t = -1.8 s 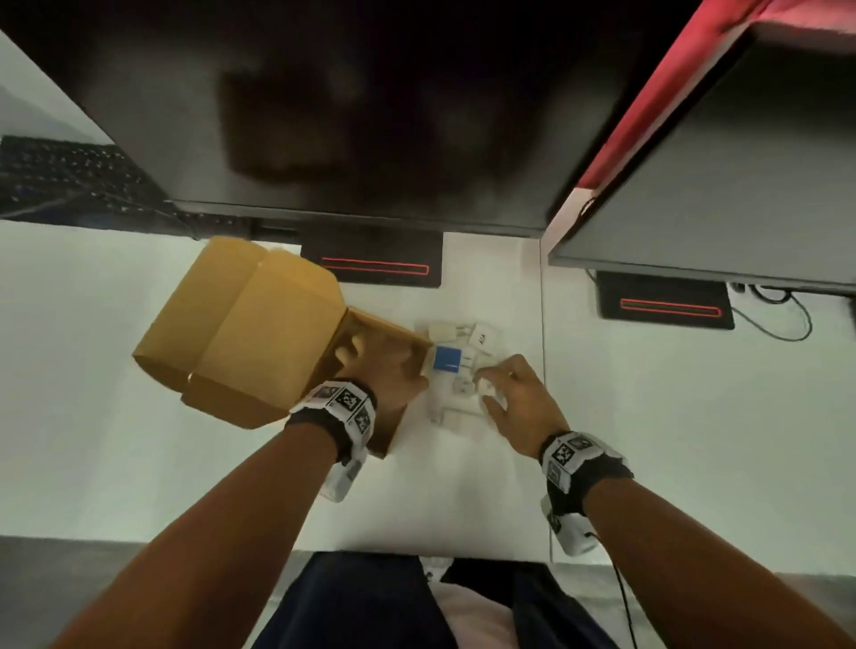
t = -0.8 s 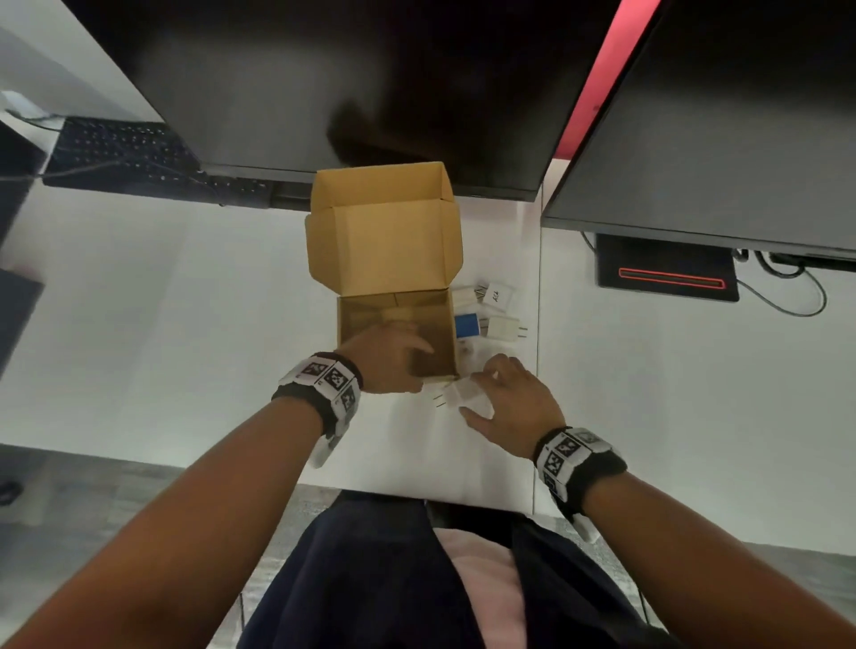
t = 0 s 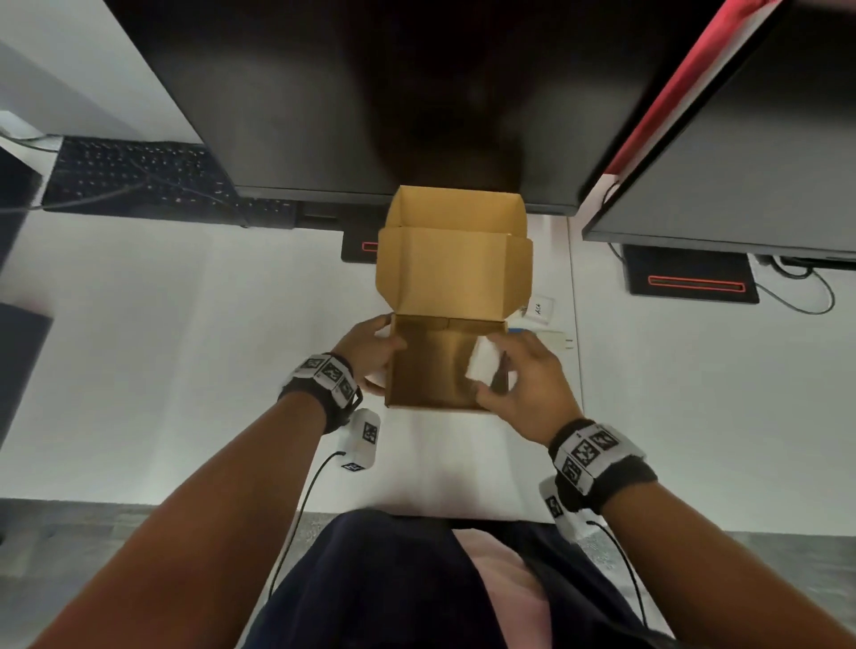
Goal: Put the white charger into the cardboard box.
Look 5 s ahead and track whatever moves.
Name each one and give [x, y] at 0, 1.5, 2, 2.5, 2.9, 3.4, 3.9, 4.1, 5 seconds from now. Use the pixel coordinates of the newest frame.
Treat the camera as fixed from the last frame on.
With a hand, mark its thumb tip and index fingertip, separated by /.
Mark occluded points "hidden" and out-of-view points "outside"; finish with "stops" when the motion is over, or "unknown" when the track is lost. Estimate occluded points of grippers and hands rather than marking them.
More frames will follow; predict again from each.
cardboard box: [451, 305] [434, 298] [432, 290] [434, 289] [435, 289] [429, 289] [415, 283] [415, 283] [426, 294]
white charger: [483, 360] [398, 341] [400, 340] [402, 340] [401, 340] [400, 340] [386, 335] [387, 335] [395, 345]
white charger: [552, 341] [552, 336] [439, 329] [432, 325] [421, 315] [416, 304] stops
white charger: hidden [551, 371] [551, 371] [551, 371] [551, 371] [550, 369] [549, 367] [535, 326] [438, 325]
left hand: [403, 343]/[408, 324] [394, 343]/[399, 334] [394, 341]/[403, 330] [396, 339]/[400, 331] [405, 334]/[402, 330] [414, 328]/[390, 326] [398, 324]/[383, 330] [400, 323]/[385, 324] [410, 328]/[393, 326]
right hand: [478, 384]/[486, 337] [549, 353]/[553, 329] [438, 353]/[449, 338] [427, 347]/[440, 332] [430, 355]/[424, 338] [522, 309]/[519, 310] [534, 375]/[551, 359] [518, 333]/[543, 314] [448, 365]/[438, 345]

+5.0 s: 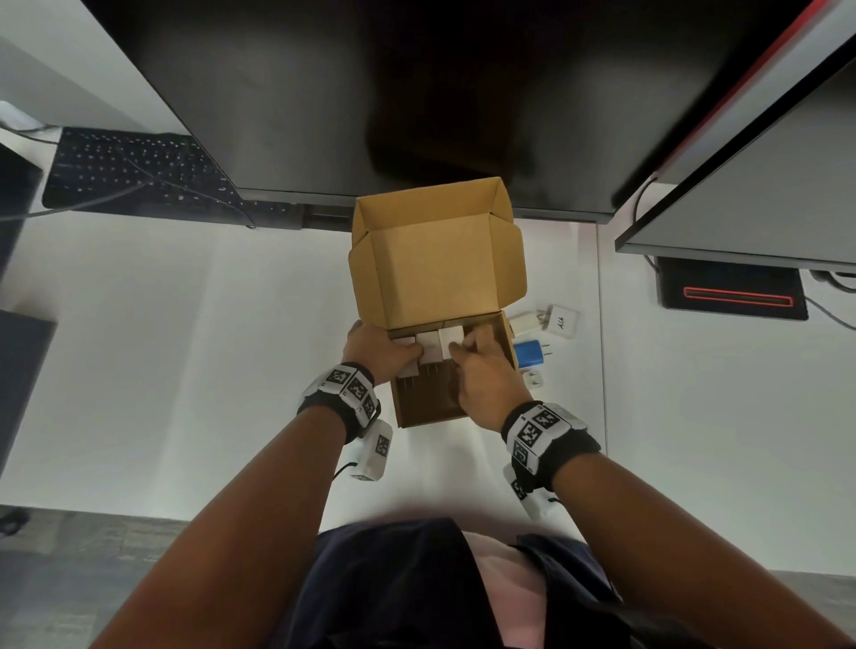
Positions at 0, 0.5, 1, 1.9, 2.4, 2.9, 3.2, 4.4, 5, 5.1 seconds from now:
white charger: [563, 321] [559, 325] [597, 309] [475, 335] [477, 334] stops
off-white charger: [526, 324] [526, 324] [526, 324] [526, 324] [526, 324] [523, 323] [530, 327] [483, 386] hidden hidden
left hand: [423, 343]/[404, 336] [423, 344]/[402, 329] [428, 346]/[406, 330] [404, 350]/[401, 346] stops
right hand: [462, 383]/[452, 361] [566, 342]/[556, 308] [583, 310]/[608, 285] [471, 353]/[486, 351] [486, 377]/[491, 361] [542, 345]/[517, 314] [540, 347]/[529, 315] [480, 397]/[478, 379] [485, 384]/[488, 388] [479, 384]/[484, 386]

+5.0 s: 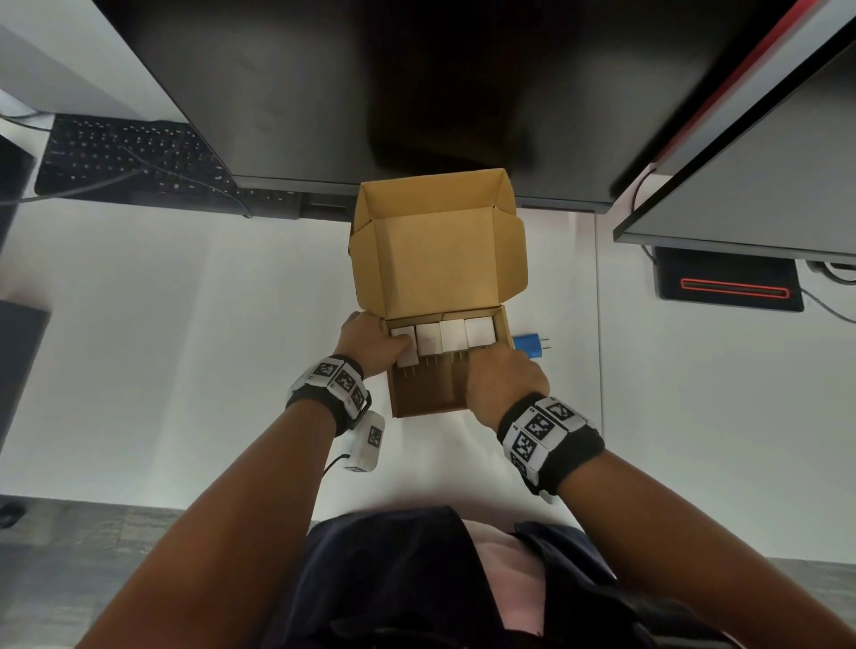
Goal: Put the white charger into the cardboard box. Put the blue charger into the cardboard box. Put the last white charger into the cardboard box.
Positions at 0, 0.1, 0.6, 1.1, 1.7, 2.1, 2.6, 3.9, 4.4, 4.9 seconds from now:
white charger: [405, 347] [405, 346] [406, 347] [405, 346] [406, 346] [405, 346] [405, 347] [423, 358] stops
blue charger: [527, 345] [527, 345] [527, 345] [519, 349] [530, 322] [468, 379] [464, 390] hidden hidden hidden
small white charger: [530, 368] [530, 368] [530, 368] [530, 368] [530, 368] hidden hidden [479, 380] [473, 391] [469, 402]
left hand: [403, 338]/[395, 340] [403, 338]/[394, 341] [403, 339]/[390, 343] [403, 338]/[389, 344] [403, 338]/[387, 344] [404, 337]/[393, 344] [407, 338]/[390, 344] [426, 357]/[416, 350] [426, 351]/[415, 345] [424, 352]/[419, 342]
right hand: [483, 373]/[485, 378] [477, 374]/[482, 376] [468, 380]/[487, 398] [530, 329]/[539, 341] [542, 324]/[544, 312] [482, 373]/[460, 366] [476, 386]/[463, 373] [478, 385]/[473, 364] [454, 402]/[461, 384] [474, 403]/[465, 382]

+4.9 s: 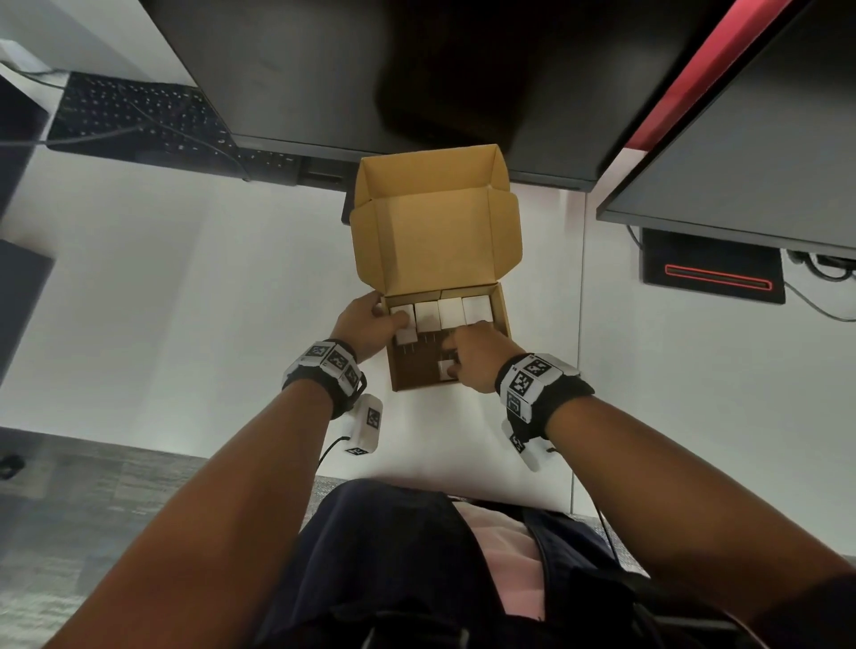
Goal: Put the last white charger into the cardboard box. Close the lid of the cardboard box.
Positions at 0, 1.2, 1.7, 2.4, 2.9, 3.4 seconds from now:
cardboard box: [439, 272] [458, 352] [498, 337] [514, 336] [513, 326] [521, 293]
left hand: [406, 317]/[402, 308] [404, 322]/[398, 307] [455, 323]/[435, 331] [479, 365]/[439, 323] [469, 358]/[447, 306] [481, 335]/[487, 278]
right hand: [452, 369]/[445, 350] [507, 319]/[509, 314] [543, 348]/[555, 348] [565, 368]/[567, 366] [563, 376]/[570, 361] [558, 349]/[558, 326]

